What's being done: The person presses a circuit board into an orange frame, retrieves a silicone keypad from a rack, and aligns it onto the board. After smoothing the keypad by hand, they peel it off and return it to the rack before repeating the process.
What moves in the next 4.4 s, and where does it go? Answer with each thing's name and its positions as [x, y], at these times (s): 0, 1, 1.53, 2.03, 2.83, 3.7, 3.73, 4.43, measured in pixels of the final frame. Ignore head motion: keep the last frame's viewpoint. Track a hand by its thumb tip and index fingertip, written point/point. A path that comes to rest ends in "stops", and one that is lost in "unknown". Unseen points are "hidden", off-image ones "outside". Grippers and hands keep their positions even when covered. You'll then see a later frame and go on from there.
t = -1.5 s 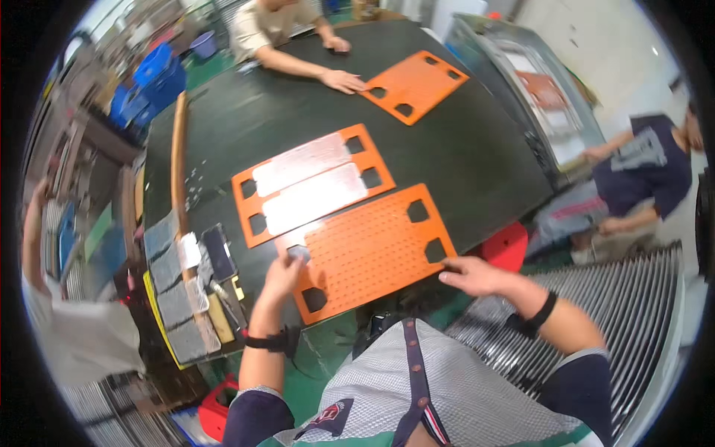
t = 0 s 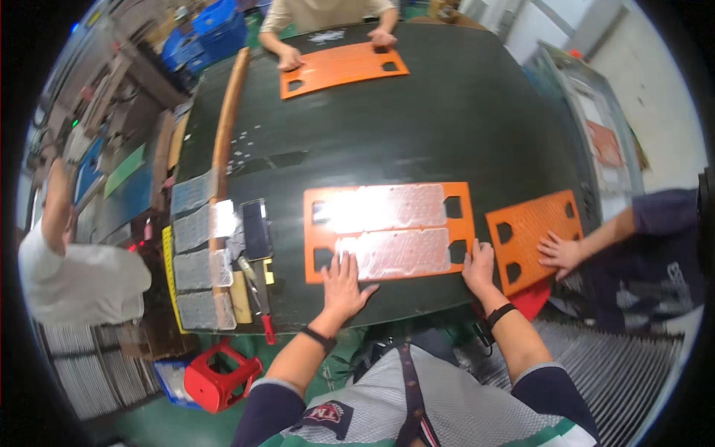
orange frame with two circuit sheets: [389, 231] [396, 263] stops
left hand: [374, 286]/[350, 255] [441, 307]/[428, 270] [368, 304]/[335, 275] [366, 262]/[335, 236] [478, 291]/[494, 258] unknown
right hand: [467, 256]/[475, 239] [428, 289]/[449, 259] [441, 285]/[458, 255] [414, 242]/[433, 213] [401, 243]/[424, 209] [516, 263]/[521, 264] [514, 266]/[518, 268] [500, 302]/[496, 309]

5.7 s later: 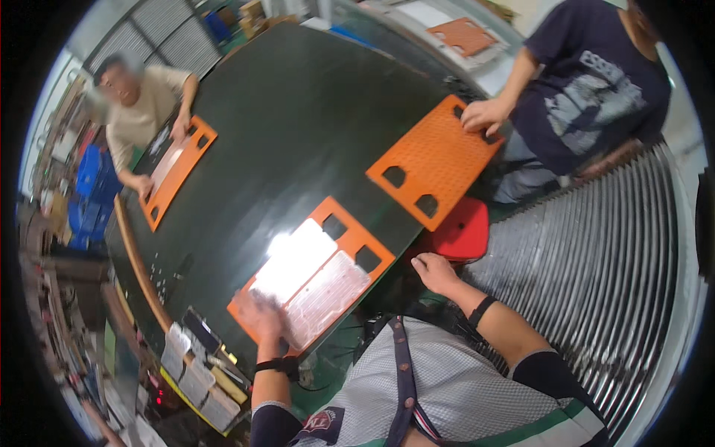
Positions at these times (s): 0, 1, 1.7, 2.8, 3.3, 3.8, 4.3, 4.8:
left hand: [262, 298]/[247, 290] [322, 276]/[292, 258] [262, 302]/[233, 303] [427, 300]/[432, 280] [425, 320]/[434, 307] [551, 434]/[569, 420] unknown
right hand: [411, 262]/[415, 264] [307, 263]/[306, 228] [310, 247]/[312, 217] unknown

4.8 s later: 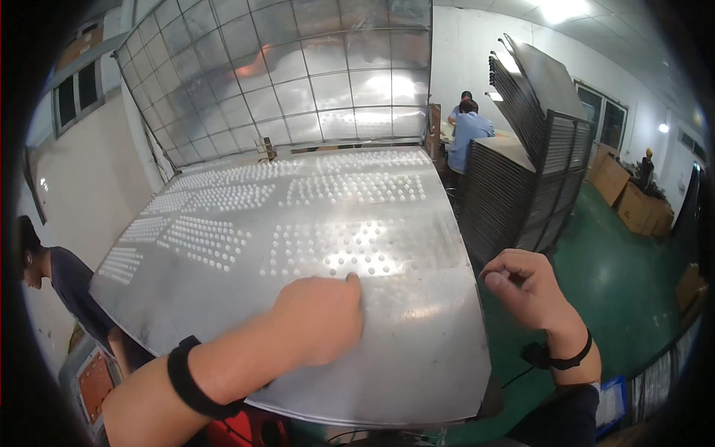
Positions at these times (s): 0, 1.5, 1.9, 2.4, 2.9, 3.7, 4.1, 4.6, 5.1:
clear keypad sheet with silicone domes: [360, 248] [341, 330] [330, 347] [332, 344] [316, 356] outside hidden outside outside
left hand: [346, 315]/[340, 285] [217, 376]/[234, 350] [214, 402]/[223, 383] [216, 379]/[241, 387] [199, 387]/[217, 395] unknown
right hand: [488, 285]/[486, 279] [595, 396]/[561, 387] outside outside [325, 411]/[290, 420] outside unknown

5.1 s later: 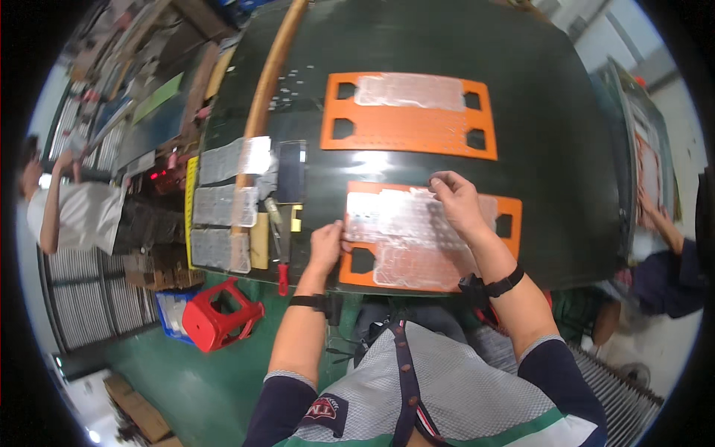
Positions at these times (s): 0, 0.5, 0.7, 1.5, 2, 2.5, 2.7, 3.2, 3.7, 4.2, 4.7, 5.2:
left hand: [340, 222]/[347, 233] [363, 227]/[370, 239] [346, 228]/[348, 236] [292, 104]/[290, 104] [387, 242]/[391, 246] [426, 280]/[426, 284] [428, 280]/[427, 287] [409, 271]/[410, 281] [321, 247]/[324, 249] [310, 249]/[314, 253] stops
right hand: [433, 181]/[429, 181] [273, 171]/[285, 172] [304, 193]/[311, 194] [410, 329]/[418, 326] [407, 284]/[412, 262] [436, 293]/[436, 284] [436, 291]/[435, 284] [417, 282]/[415, 277] [432, 251]/[434, 247] [431, 246]/[431, 243] [431, 248]/[433, 244] [437, 252]/[438, 242]

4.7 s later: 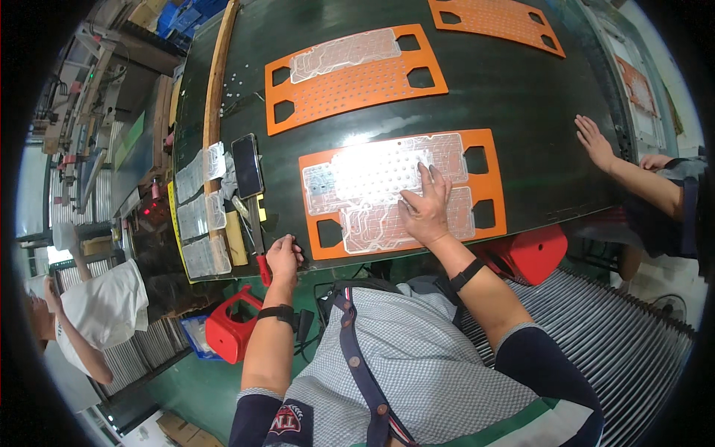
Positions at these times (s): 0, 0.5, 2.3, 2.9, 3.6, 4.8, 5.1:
left hand: [288, 234]/[295, 238] [286, 233]/[292, 236] [288, 233]/[293, 236] [288, 231]/[293, 235] [304, 189]/[307, 186] stops
right hand: [404, 203]/[404, 198] [411, 206]/[409, 195] [406, 214]/[402, 197] [409, 212]/[406, 194] [466, 220]/[468, 206] [436, 189]/[439, 164] [436, 191]/[438, 166]

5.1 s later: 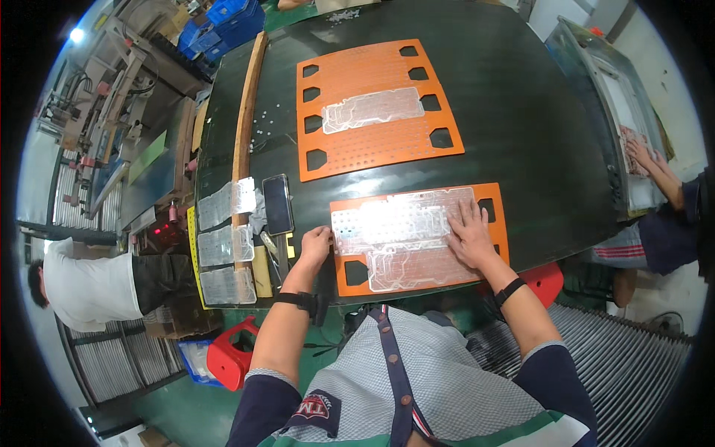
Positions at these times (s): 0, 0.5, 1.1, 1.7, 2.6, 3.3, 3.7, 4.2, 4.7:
clear keypad sheet with silicone domes: [395, 225] [390, 230] [413, 225] [497, 213] hidden hidden hidden hidden hidden
left hand: [327, 228]/[333, 230] [327, 224]/[332, 227] [361, 219]/[364, 226] [435, 159]/[435, 164] unknown
right hand: [448, 237]/[450, 215] [449, 238]/[450, 216] [381, 303]/[378, 283] [427, 239]/[454, 191] unknown

